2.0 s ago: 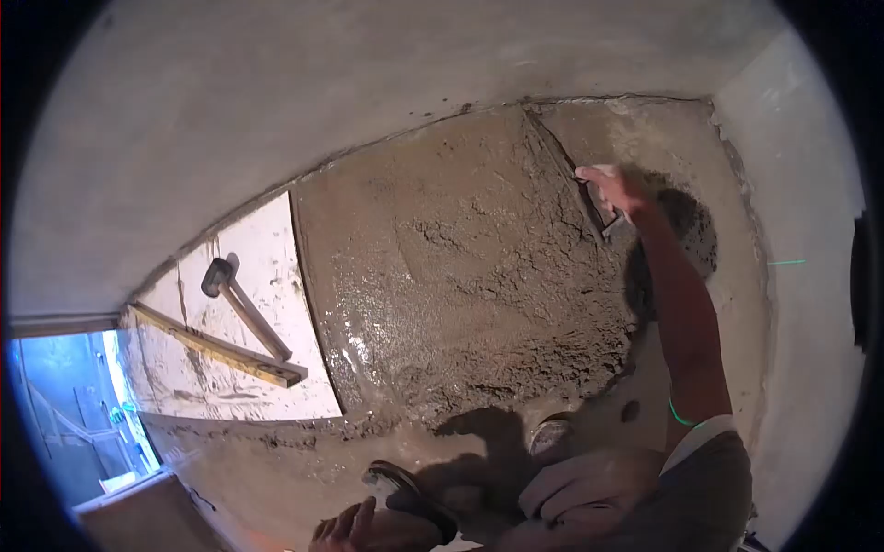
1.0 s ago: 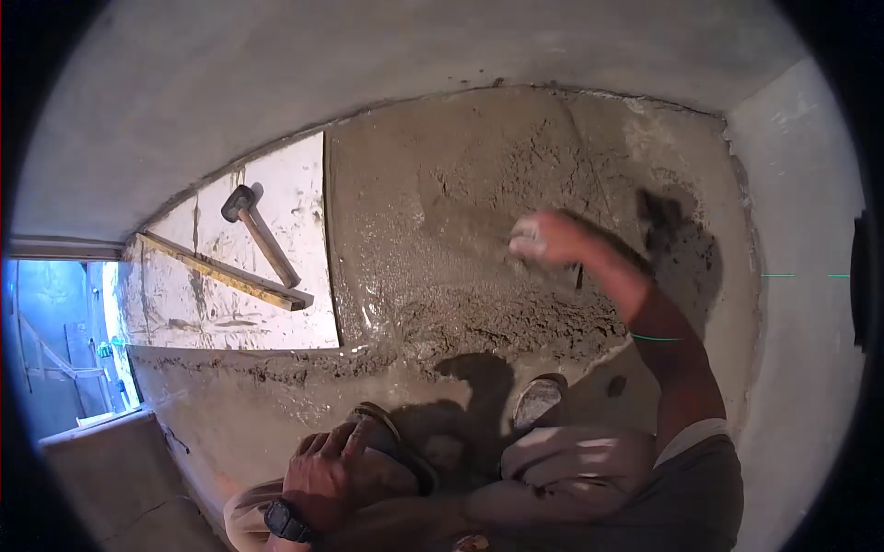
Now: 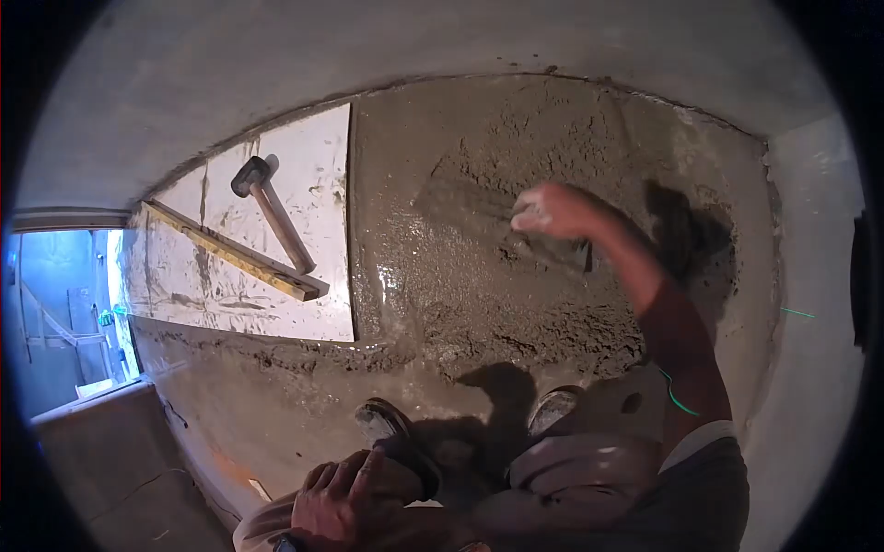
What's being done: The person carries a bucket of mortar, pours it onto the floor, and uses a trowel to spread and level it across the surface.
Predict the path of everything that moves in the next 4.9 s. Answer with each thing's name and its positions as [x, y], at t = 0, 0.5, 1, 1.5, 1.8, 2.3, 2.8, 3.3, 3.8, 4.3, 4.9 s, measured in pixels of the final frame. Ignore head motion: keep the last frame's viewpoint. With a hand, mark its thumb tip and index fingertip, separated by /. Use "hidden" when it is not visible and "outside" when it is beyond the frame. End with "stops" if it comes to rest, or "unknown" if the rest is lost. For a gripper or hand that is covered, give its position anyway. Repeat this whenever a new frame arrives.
rectangular steel trowel: [500, 221] [471, 223] [631, 172] [455, 159] [415, 192] [538, 202] [559, 307] [666, 331] [667, 279] [641, 279] [645, 214]
left hand: [392, 500]/[382, 445] [393, 523]/[377, 479] [381, 509]/[366, 455] [358, 480]/[360, 432] [338, 479]/[337, 436] [357, 479]/[361, 434] [437, 485]/[437, 427] [414, 477]/[420, 419] [421, 474]/[426, 413] [422, 476]/[426, 418] [413, 479]/[409, 423]
right hand: [518, 223]/[520, 208] [487, 241]/[499, 233] [627, 167]/[635, 169] [456, 155]/[473, 158] [410, 193]/[431, 192] [552, 219]/[565, 213] [577, 323]/[583, 307] [678, 346]/[669, 351] [678, 274]/[669, 289] [644, 273]/[648, 279] [646, 212]/[651, 224]

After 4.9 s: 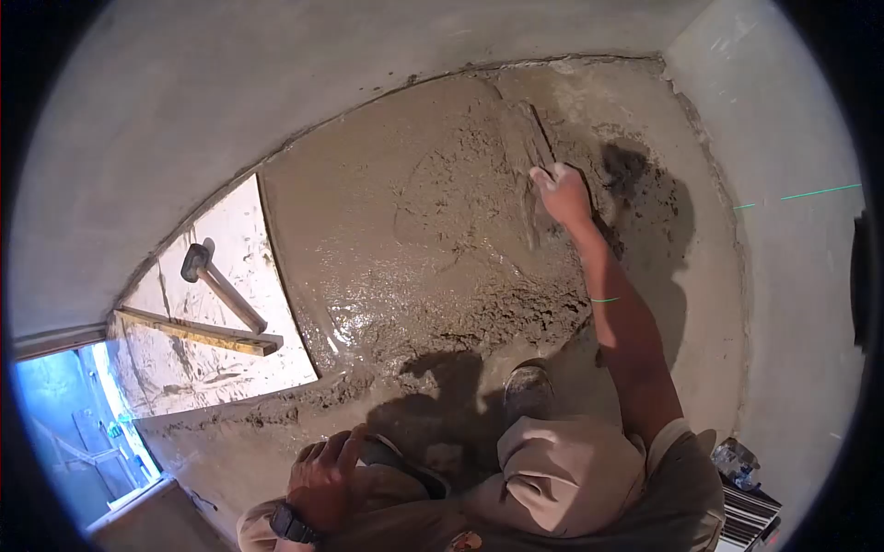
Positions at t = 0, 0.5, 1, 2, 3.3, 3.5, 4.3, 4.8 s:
rectangular steel trowel: [535, 174] [439, 305] [489, 149] [514, 147] [428, 298] [385, 318] [383, 339] [376, 340]
left hand: [381, 480]/[359, 430] [386, 481]/[364, 429] [371, 508]/[340, 467] [362, 502]/[335, 465] outside/[324, 514] outside/[324, 516] outside/[320, 541] outside/[307, 536]
right hand: [533, 171]/[547, 180] [448, 320]/[451, 298] [492, 148]/[506, 142] [508, 144]/[522, 141] [431, 302]/[448, 299] [386, 328]/[403, 317] [392, 349]/[399, 322] [388, 347]/[389, 320]

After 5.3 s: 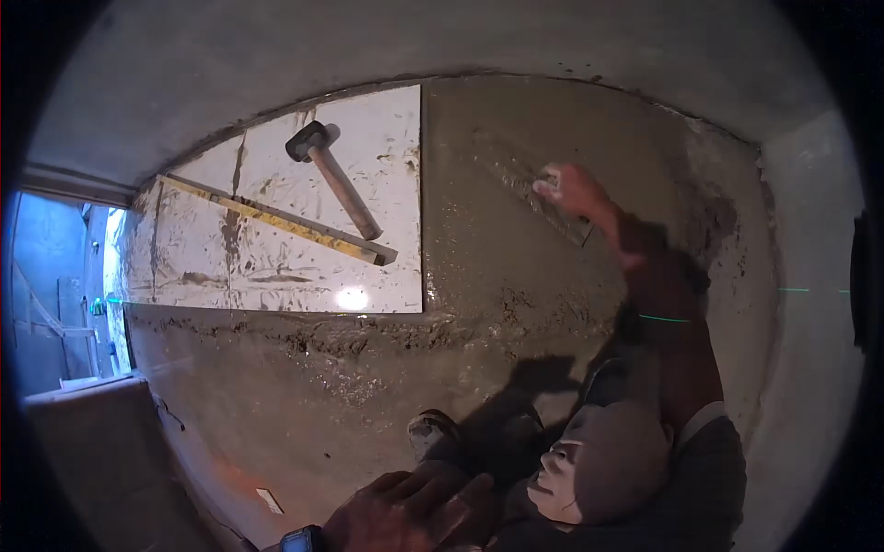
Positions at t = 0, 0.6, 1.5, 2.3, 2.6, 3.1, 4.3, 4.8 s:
rectangular steel trowel: [530, 185] [650, 277] [673, 331] [692, 331] [704, 330] [670, 319] [641, 295] [634, 244]
left hand: [475, 551]/[490, 479] [490, 546]/[523, 479] outside [454, 473]/[454, 414] [466, 433]/[449, 378] [481, 441]/[473, 382] [499, 446]/[487, 387] [478, 473]/[463, 414]
right hand: [540, 186]/[547, 172] [649, 274]/[661, 263] [678, 334]/[686, 336] [690, 335]/[700, 334] [703, 348]/[713, 343] [673, 335]/[674, 329] [644, 313]/[650, 309] [636, 240]/[640, 238]

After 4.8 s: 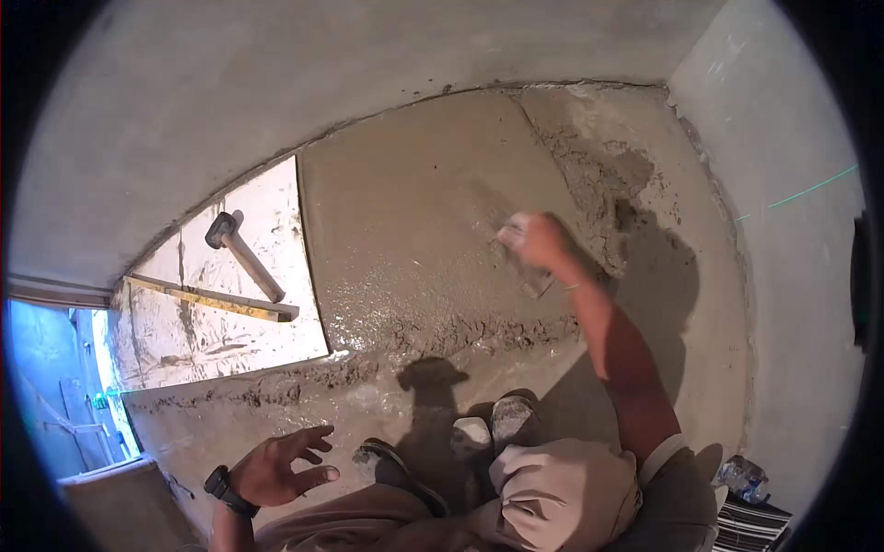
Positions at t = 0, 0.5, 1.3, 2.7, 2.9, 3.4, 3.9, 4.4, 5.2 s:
rectangular steel trowel: [506, 237] [474, 189] [434, 210] [353, 205] [322, 205] [305, 198] [310, 260] [341, 410] [310, 230]
left hand: [338, 479]/[327, 430] [317, 489]/[306, 452] [315, 486]/[302, 456] [315, 515]/[295, 470] [313, 533]/[298, 477] outside/[299, 504] outside/[349, 550] [414, 536]/[413, 521] [373, 532]/[375, 487]
right hand: [503, 233]/[514, 228] [491, 202]/[501, 196] [441, 217]/[451, 216] [335, 202]/[340, 184] [302, 203]/[306, 189] [281, 190]/[288, 185] [288, 259]/[291, 260] [335, 436]/[335, 423] [301, 230]/[303, 227]

